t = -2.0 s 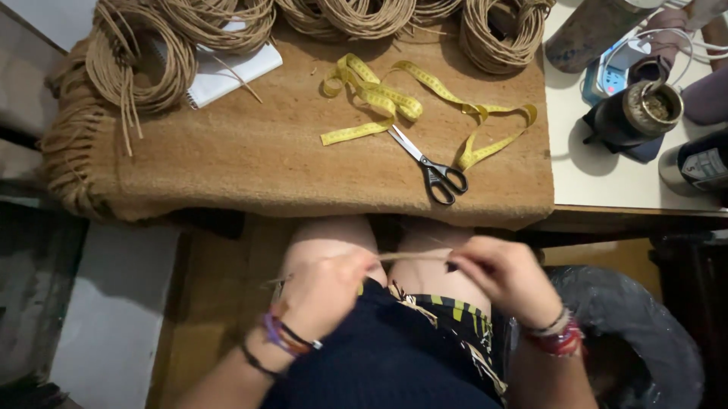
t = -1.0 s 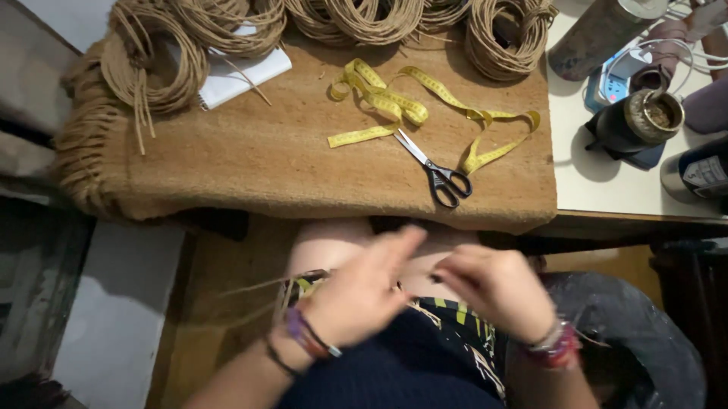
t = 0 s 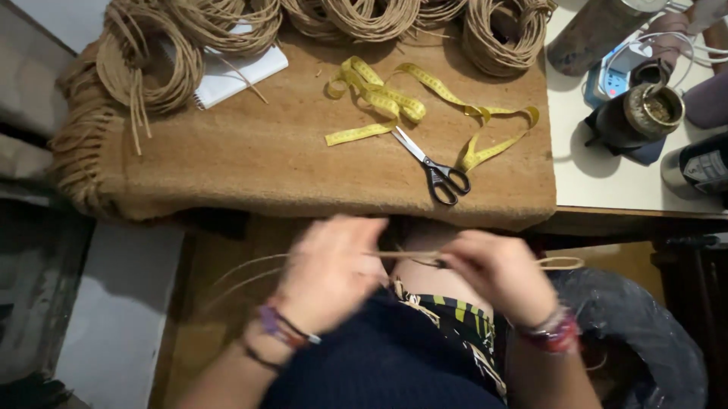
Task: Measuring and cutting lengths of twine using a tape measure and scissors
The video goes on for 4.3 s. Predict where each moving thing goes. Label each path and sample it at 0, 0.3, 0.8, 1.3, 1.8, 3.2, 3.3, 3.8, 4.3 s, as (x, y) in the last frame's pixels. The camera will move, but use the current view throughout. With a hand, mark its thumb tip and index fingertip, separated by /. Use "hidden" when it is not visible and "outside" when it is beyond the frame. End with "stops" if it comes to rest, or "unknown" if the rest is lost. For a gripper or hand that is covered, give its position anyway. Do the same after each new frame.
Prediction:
loose strands of tan twine: (407, 254) (409, 257) (410, 254) (397, 243) (393, 248) (408, 236) (399, 226) (400, 235) (402, 250)
left hand: (380, 255)/(385, 233) (367, 274)/(373, 269) (384, 269)/(379, 271) (375, 254)/(366, 262) (382, 253)/(378, 256) (344, 244)/(354, 240) (302, 233)/(300, 235) (319, 246)/(316, 249) (324, 255)/(341, 251)
right hand: (444, 255)/(441, 263) (451, 255)/(449, 253) (462, 227)/(450, 216) (432, 252)/(416, 265) (404, 245)/(386, 242) (470, 246)/(467, 248) (500, 243)/(494, 241) (480, 249)/(478, 248) (470, 261)/(467, 262)

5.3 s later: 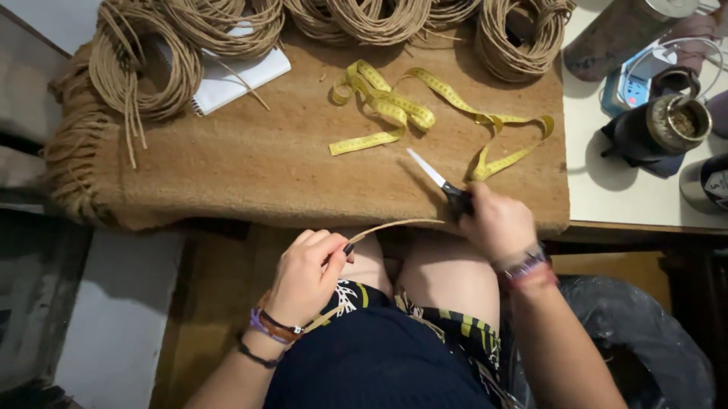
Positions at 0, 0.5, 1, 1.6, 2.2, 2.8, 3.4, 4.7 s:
black-handled scissors: (449, 191) (405, 284) (420, 259) (440, 181) stops
loose strands of tan twine: (370, 232) (385, 265) (383, 247) (423, 232) (392, 243) (354, 243) (411, 253) (429, 268)
left hand: (345, 249)/(349, 257) (372, 273)/(367, 287) (377, 264)/(382, 287) (358, 226)/(377, 239) (382, 220)/(399, 232) (440, 301)/(453, 237) (315, 249)/(302, 252) (389, 280)/(381, 273)
right hand: (464, 222)/(472, 195) (401, 329)/(391, 290) (411, 289)/(412, 275) (439, 245)/(428, 262) (409, 258)/(393, 257) (432, 280)/(435, 288) (521, 277)/(525, 292) (479, 277)/(488, 288)

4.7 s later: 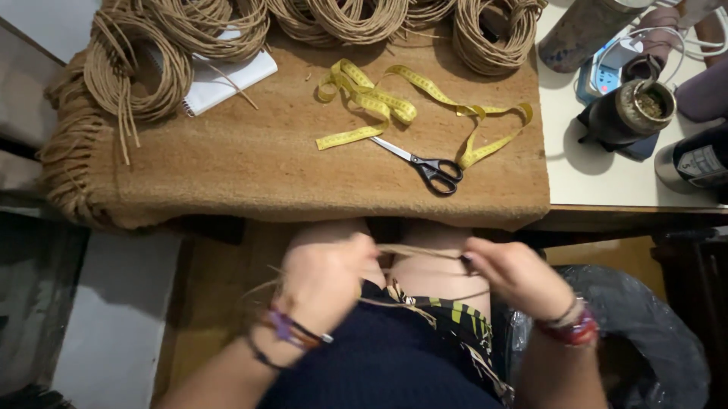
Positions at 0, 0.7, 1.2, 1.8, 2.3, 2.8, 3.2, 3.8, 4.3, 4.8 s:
loose strands of tan twine: (416, 252) (417, 241) (432, 281) (429, 272) (401, 218) (399, 226) (430, 267) (426, 278) (412, 250) (405, 210)
left hand: (378, 263)/(370, 257) (359, 249)/(356, 248) (440, 298)/(433, 249) (424, 294)/(426, 233) (303, 234)/(300, 219) (283, 219)/(272, 231) (410, 274)/(413, 274) (438, 289)/(421, 270) (344, 242)/(355, 212) (291, 226)/(286, 233)
right hand: (466, 260)/(475, 270) (480, 255)/(475, 258) (434, 277)/(433, 274) (444, 276)/(445, 276) (504, 252)/(504, 255) (522, 255)/(529, 268) (450, 273)/(453, 274) (425, 280)/(432, 276) (475, 267)/(489, 272) (517, 258)/(529, 267)

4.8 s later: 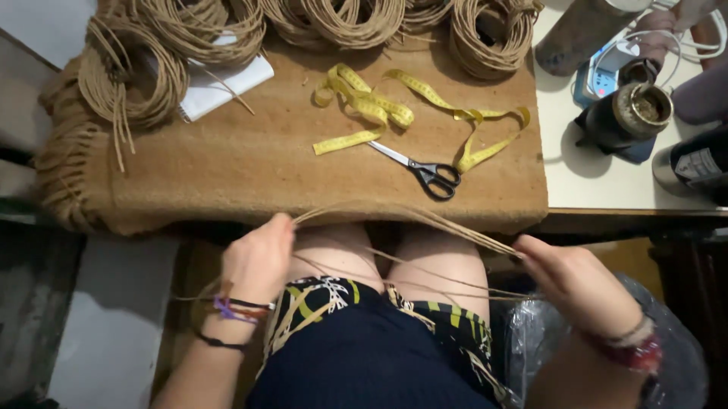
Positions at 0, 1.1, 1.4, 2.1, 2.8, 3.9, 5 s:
loose strands of tan twine: (405, 212) (400, 231) (418, 268) (420, 276) (407, 230) (412, 266) (368, 222)
left hand: (290, 230)/(285, 236) (313, 225)/(312, 229) (418, 289)/(418, 231) (410, 276)/(402, 279) (327, 241)/(342, 233) (399, 276)/(392, 278) (348, 242)/(355, 240)
right hand: (519, 260)/(531, 269) (500, 263)/(500, 267) (435, 273)/(443, 274) (431, 277)/(437, 277) (485, 248)/(477, 240) (422, 268)/(413, 265) (442, 183)/(441, 169)

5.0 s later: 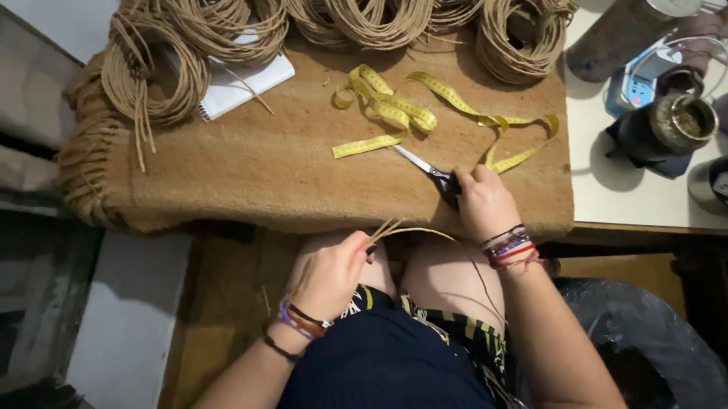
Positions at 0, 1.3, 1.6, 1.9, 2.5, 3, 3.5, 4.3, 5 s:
black-handled scissors: (439, 178) (437, 247) (446, 185) (452, 196) stops
loose strands of tan twine: (384, 232) (388, 243) (379, 235) (357, 212) (355, 190) (385, 226) (399, 225) (412, 244) (420, 266)
left hand: (363, 252)/(370, 249) (386, 263)/(382, 281) (377, 252)/(379, 271) (357, 222)/(381, 227) (360, 202)/(370, 217) (386, 218)/(400, 225) (392, 199)/(406, 197) (316, 238)/(308, 245) (355, 264)/(341, 269)
right hand: (460, 191)/(460, 176) (438, 273)/(429, 276) (462, 204)/(460, 189) (426, 256)/(421, 250) (443, 219)/(436, 226) (413, 270)/(411, 276) (425, 261)/(425, 284) (518, 271)/(502, 274) (492, 288)/(494, 295)

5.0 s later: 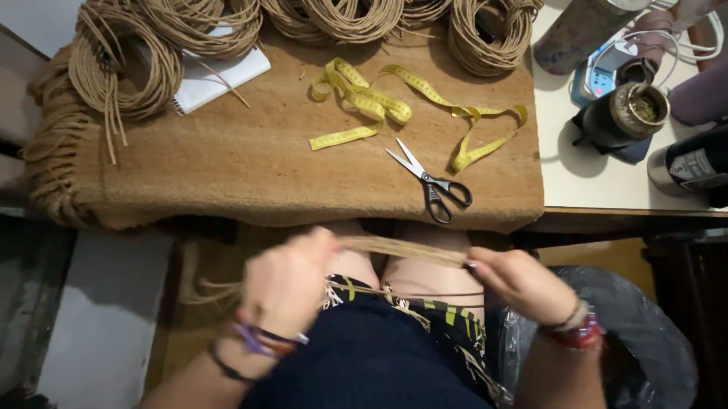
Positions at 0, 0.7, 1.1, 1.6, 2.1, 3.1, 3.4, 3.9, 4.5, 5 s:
loose strands of tan twine: (400, 249) (405, 247) (396, 252) (395, 228) (430, 281) (399, 236) (421, 287) (399, 250) (406, 223) (403, 237)
left hand: (336, 249)/(323, 255) (347, 253)/(341, 255) (329, 266)/(322, 219) (286, 220)/(275, 227) (430, 284)/(414, 282) (293, 232)/(277, 237) (419, 297)/(419, 254) (342, 248)/(329, 236) (301, 224)/(285, 231) (301, 234)/(287, 241)
right hand: (470, 268)/(472, 275) (466, 261)/(452, 257) (470, 274)/(473, 275) (505, 260)/(523, 276) (434, 284)/(446, 292) (517, 259)/(530, 278) (425, 275)/(424, 269) (477, 268)/(484, 272) (516, 255)/(533, 272) (512, 257)/(520, 273)

